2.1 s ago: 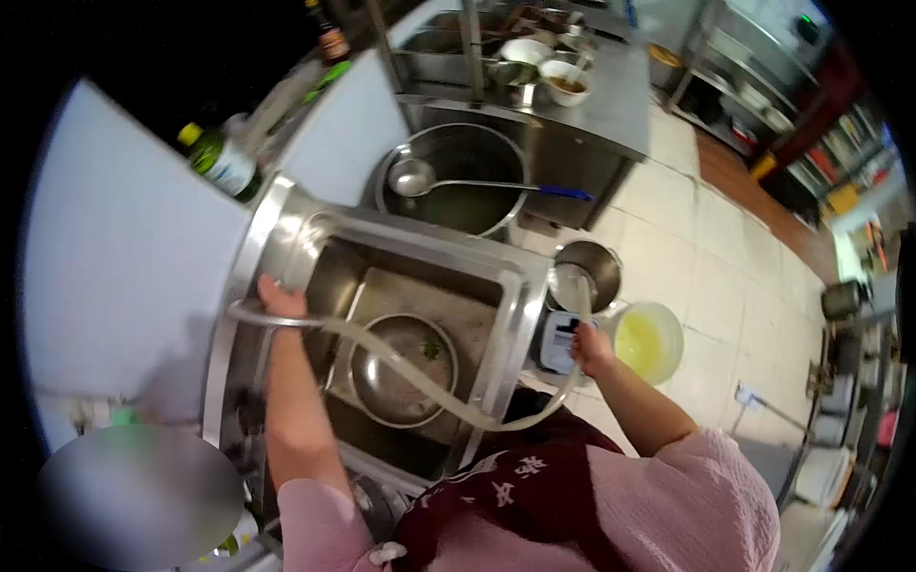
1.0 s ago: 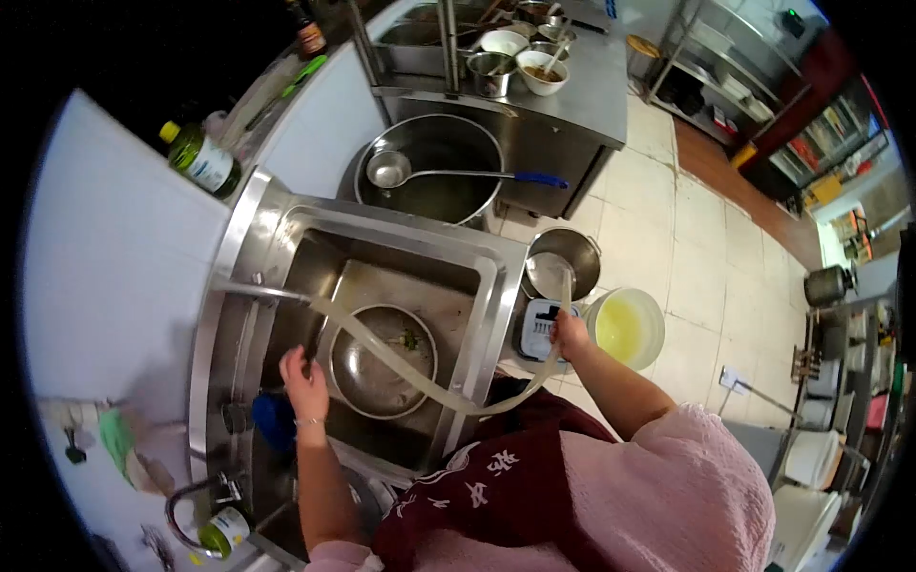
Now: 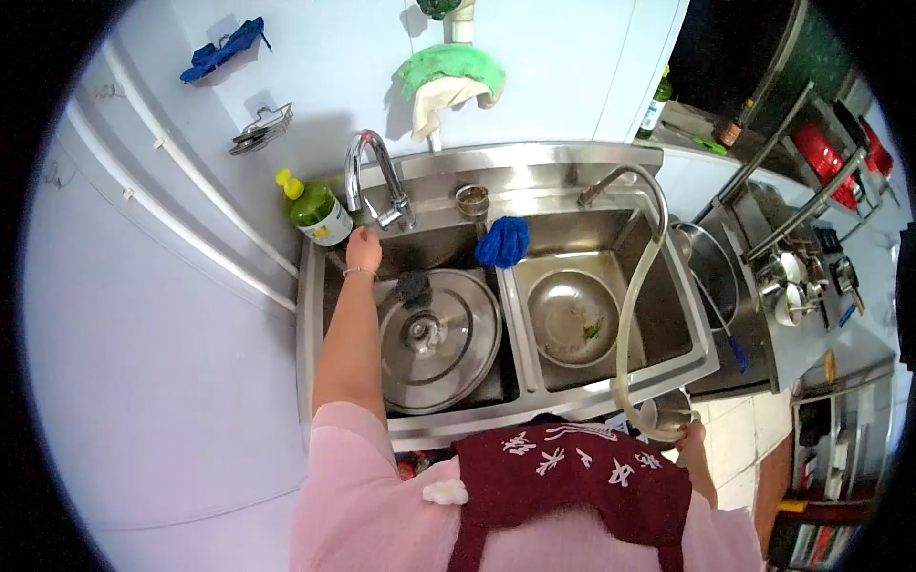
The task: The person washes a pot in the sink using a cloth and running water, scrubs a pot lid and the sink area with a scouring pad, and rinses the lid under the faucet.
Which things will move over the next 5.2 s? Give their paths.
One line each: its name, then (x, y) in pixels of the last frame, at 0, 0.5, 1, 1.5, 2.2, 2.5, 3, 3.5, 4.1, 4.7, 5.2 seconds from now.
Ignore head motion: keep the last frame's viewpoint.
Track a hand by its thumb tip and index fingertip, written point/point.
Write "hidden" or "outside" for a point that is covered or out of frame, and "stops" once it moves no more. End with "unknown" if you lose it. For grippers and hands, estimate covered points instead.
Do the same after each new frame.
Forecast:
translucent water hose: (624, 343) (627, 353) (630, 354) (629, 351) (608, 360) (620, 360) (625, 353) stops
left hand: (369, 230)/(365, 229) (381, 212)/(380, 229) (397, 273)/(406, 275) (395, 323)/(395, 327) (402, 335)/(393, 336) (426, 328)/(410, 322) (416, 314)/(406, 315) (418, 309)/(404, 311) (414, 302)/(412, 317) (427, 311)/(402, 312) (423, 307)/(402, 311)

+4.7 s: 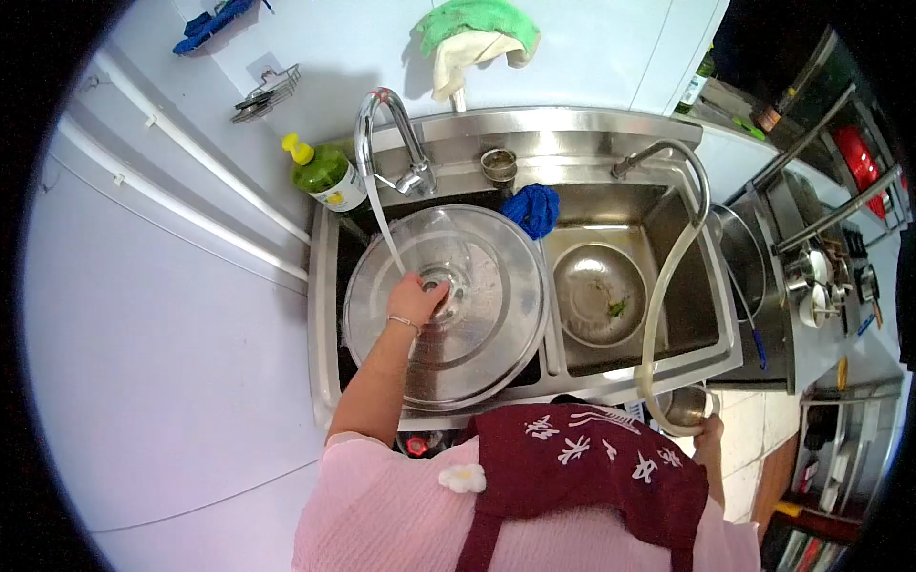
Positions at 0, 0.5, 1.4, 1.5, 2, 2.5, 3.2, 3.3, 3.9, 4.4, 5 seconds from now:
large round steel pot lid: (447, 303) (449, 296) (468, 303) (473, 306) (463, 303) (436, 301) (403, 303) (413, 304) (459, 292) (412, 284) (418, 307)
left hand: (446, 285)/(419, 285) (442, 281)/(420, 283) (445, 279)/(426, 294) (448, 280)/(428, 293) (463, 285)/(435, 288) (443, 284)/(410, 281) (414, 284)/(385, 282) (420, 285)/(392, 280) (432, 267)/(421, 281) (397, 277)/(421, 283) (386, 288)/(411, 288)

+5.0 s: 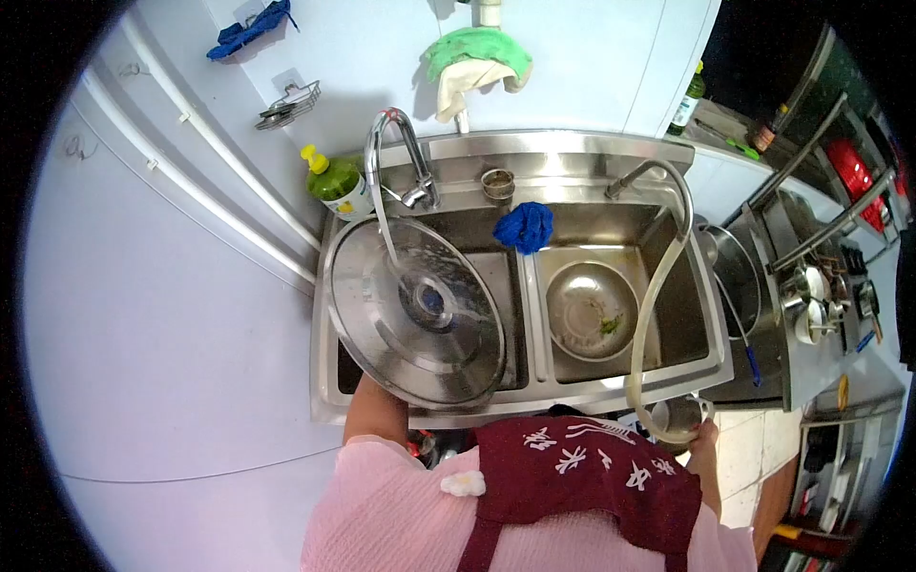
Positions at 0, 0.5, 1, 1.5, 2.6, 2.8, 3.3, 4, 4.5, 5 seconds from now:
large round steel pot lid: (417, 310) (398, 319) (396, 329) (414, 324) (434, 320) (436, 319) (438, 319) (436, 316) (430, 320) (420, 321)
left hand: (387, 291)/(411, 292) (378, 303)/(403, 302) (371, 305)/(396, 301) (380, 301)/(405, 296) (344, 318)/(366, 310) (367, 313)/(366, 324) (395, 320)/(374, 321) (450, 320)/(442, 301) (447, 321)/(436, 301) (434, 323)/(425, 304)

